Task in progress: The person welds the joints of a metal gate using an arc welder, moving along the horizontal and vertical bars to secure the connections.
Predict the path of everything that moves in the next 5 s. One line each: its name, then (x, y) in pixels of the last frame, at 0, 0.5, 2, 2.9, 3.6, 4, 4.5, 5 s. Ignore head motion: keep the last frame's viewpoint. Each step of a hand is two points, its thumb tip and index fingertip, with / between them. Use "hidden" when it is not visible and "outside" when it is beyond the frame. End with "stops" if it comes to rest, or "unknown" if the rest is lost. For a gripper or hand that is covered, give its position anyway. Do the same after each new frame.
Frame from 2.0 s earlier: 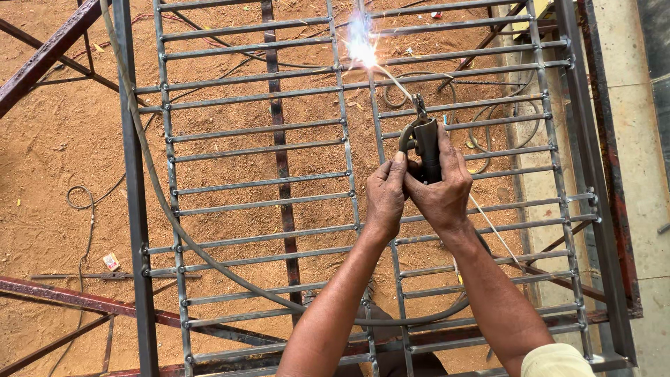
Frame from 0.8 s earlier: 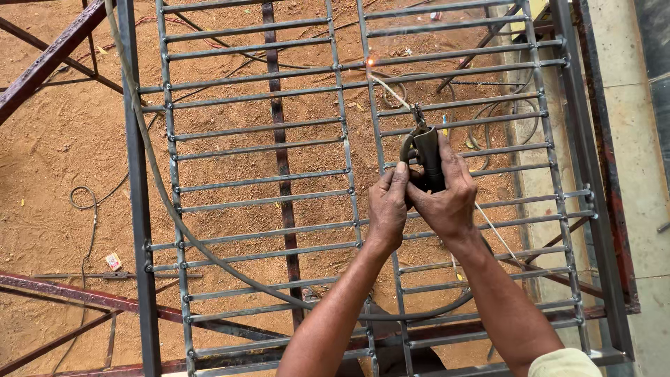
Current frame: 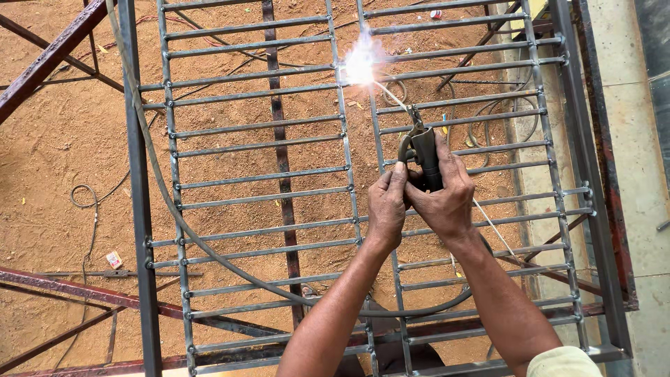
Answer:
black welding electrode holder with rod: (424, 153) (423, 154) (401, 152) (400, 152) (402, 153) (395, 151) stops
left hand: (400, 166)/(419, 176) (399, 167)/(417, 176) (377, 165)/(397, 172) (377, 166)/(397, 172) (377, 166)/(397, 169) (374, 164)/(392, 169) stops
right hand: (400, 179)/(440, 132) (399, 181)/(438, 135) (381, 178)/(414, 130) (380, 177)/(411, 131) (378, 178)/(414, 130) (377, 176)/(409, 129) stops

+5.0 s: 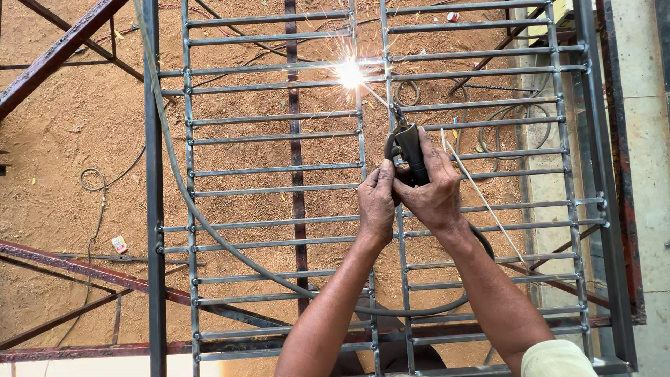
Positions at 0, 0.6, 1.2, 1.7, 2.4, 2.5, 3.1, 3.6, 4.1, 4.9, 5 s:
black welding electrode holder with rod: (408, 150) (435, 149) (438, 148) (436, 149) (434, 151) (434, 151) (418, 169) (415, 169) (415, 170) (417, 181) (416, 183)
left hand: (385, 164)/(404, 171) (410, 158)/(427, 166) (411, 159)/(428, 166) (410, 159)/(427, 168) (409, 161)/(426, 169) (410, 161)/(427, 169) (399, 186)/(418, 193) (394, 185)/(414, 193) (395, 185)/(415, 195) (397, 196)/(417, 203) (397, 198)/(416, 206)
right hand: (389, 176)/(423, 130) (407, 170)/(452, 126) (410, 172)/(454, 129) (409, 172)/(452, 130) (408, 174)/(450, 131) (408, 174)/(451, 131) (402, 197)/(432, 147) (398, 198)/(428, 149) (399, 198)/(427, 150) (404, 209)/(429, 160) (404, 210)/(429, 162)

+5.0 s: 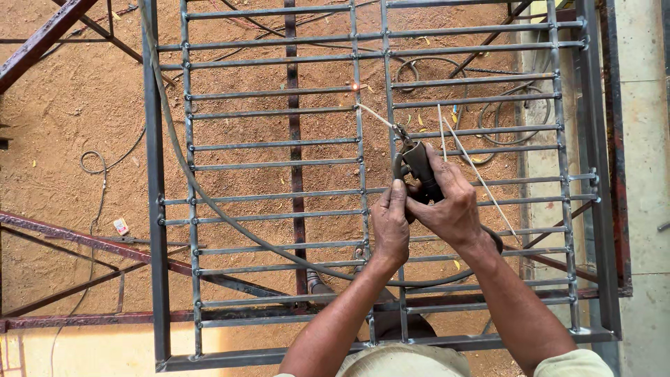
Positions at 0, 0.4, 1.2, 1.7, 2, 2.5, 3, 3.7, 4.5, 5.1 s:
black welding electrode holder with rod: (417, 167) (416, 168) (416, 168) (416, 177) (411, 171) (410, 175) (410, 175) (437, 160) stops
left hand: (397, 182)/(416, 190) (396, 184)/(415, 193) (395, 187)/(416, 195) (395, 191)/(415, 196) (392, 191)/(412, 193) (391, 190)/(411, 196) (391, 191)/(412, 196) (413, 170)/(431, 174) stops
right hand: (404, 194)/(431, 145) (402, 195)/(427, 146) (401, 197)/(426, 149) (400, 200)/(428, 153) (400, 201)/(425, 153) (399, 201)/(423, 152) (399, 201)/(422, 153) (414, 182)/(444, 144) (415, 177)/(451, 133) (414, 178)/(450, 134)

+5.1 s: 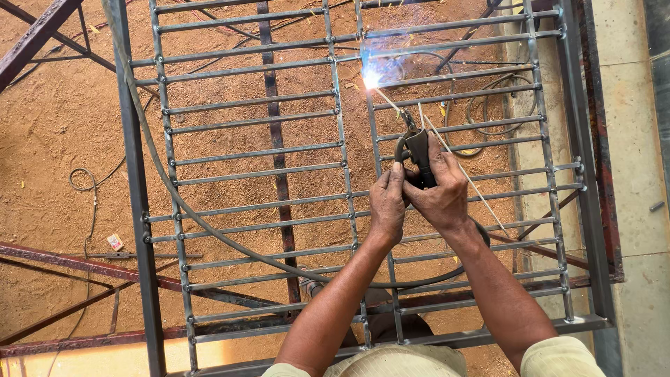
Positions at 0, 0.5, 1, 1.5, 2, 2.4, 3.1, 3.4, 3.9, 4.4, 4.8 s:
black welding electrode holder with rod: (419, 154) (418, 155) (425, 166) (423, 168) (422, 168) (421, 168) (421, 170) (409, 184) (393, 194) stops
left hand: (396, 167)/(414, 175) (395, 166)/(414, 176) (403, 179)/(422, 187) (402, 179)/(421, 189) (402, 180)/(420, 189) (402, 181)/(420, 190) (402, 181)/(420, 190) (391, 199)/(410, 205) (376, 208)/(396, 212) stops
right hand: (399, 177)/(431, 132) (399, 178)/(430, 132) (406, 191)/(440, 144) (406, 193)/(438, 146) (406, 193)/(437, 147) (406, 193)/(438, 146) (406, 194)/(437, 147) (398, 210)/(422, 160) (383, 220)/(401, 171) stops

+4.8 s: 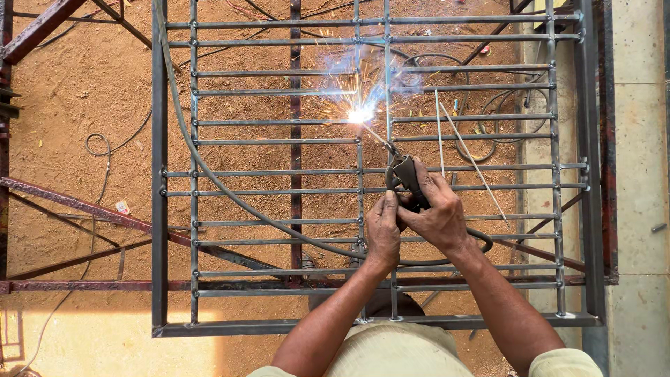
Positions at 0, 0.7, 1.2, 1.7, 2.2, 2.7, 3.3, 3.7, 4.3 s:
black welding electrode holder with rod: (406, 179) (430, 179) (436, 180) (435, 180) (435, 180) (435, 180) (436, 191) stops
left hand: (388, 193)/(407, 201) (410, 189)/(428, 199) (416, 189)/(432, 201) (415, 190)/(430, 201) (414, 189)/(430, 200) (416, 190)/(433, 198) (416, 202)/(432, 213) stops
right hand: (394, 205)/(416, 158) (413, 202)/(447, 158) (420, 203)/(454, 160) (418, 203)/(452, 160) (419, 203)/(451, 161) (419, 204)/(453, 159) (421, 214)/(451, 171) stops

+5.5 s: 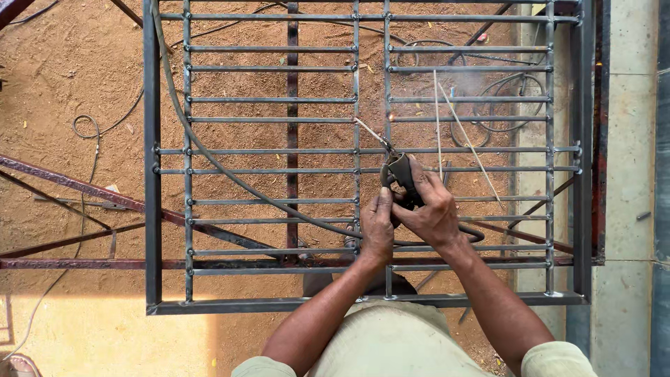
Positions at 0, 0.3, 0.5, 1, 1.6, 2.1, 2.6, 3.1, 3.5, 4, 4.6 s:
black welding electrode holder with rod: (400, 177) (397, 176) (397, 176) (396, 178) (398, 178) (406, 194) (401, 194) (401, 195) (400, 194) (401, 194) (419, 195)
left hand: (383, 191)/(400, 199) (380, 190)/(397, 198) (379, 190)/(398, 198) (379, 190)/(398, 198) (381, 191)/(400, 198) (387, 207)/(406, 215) (384, 207)/(401, 214) (385, 208)/(403, 215) (384, 208)/(401, 214) (383, 209)/(402, 213) (398, 205)/(416, 214)
right hand: (390, 201)/(413, 155) (387, 201)/(409, 155) (388, 200)/(409, 155) (387, 201)/(407, 157) (387, 201)/(411, 155) (394, 219)/(416, 172) (392, 219)/(412, 175) (391, 220)/(411, 176) (390, 219)/(410, 175) (392, 219)/(409, 176) (405, 219)/(431, 176)

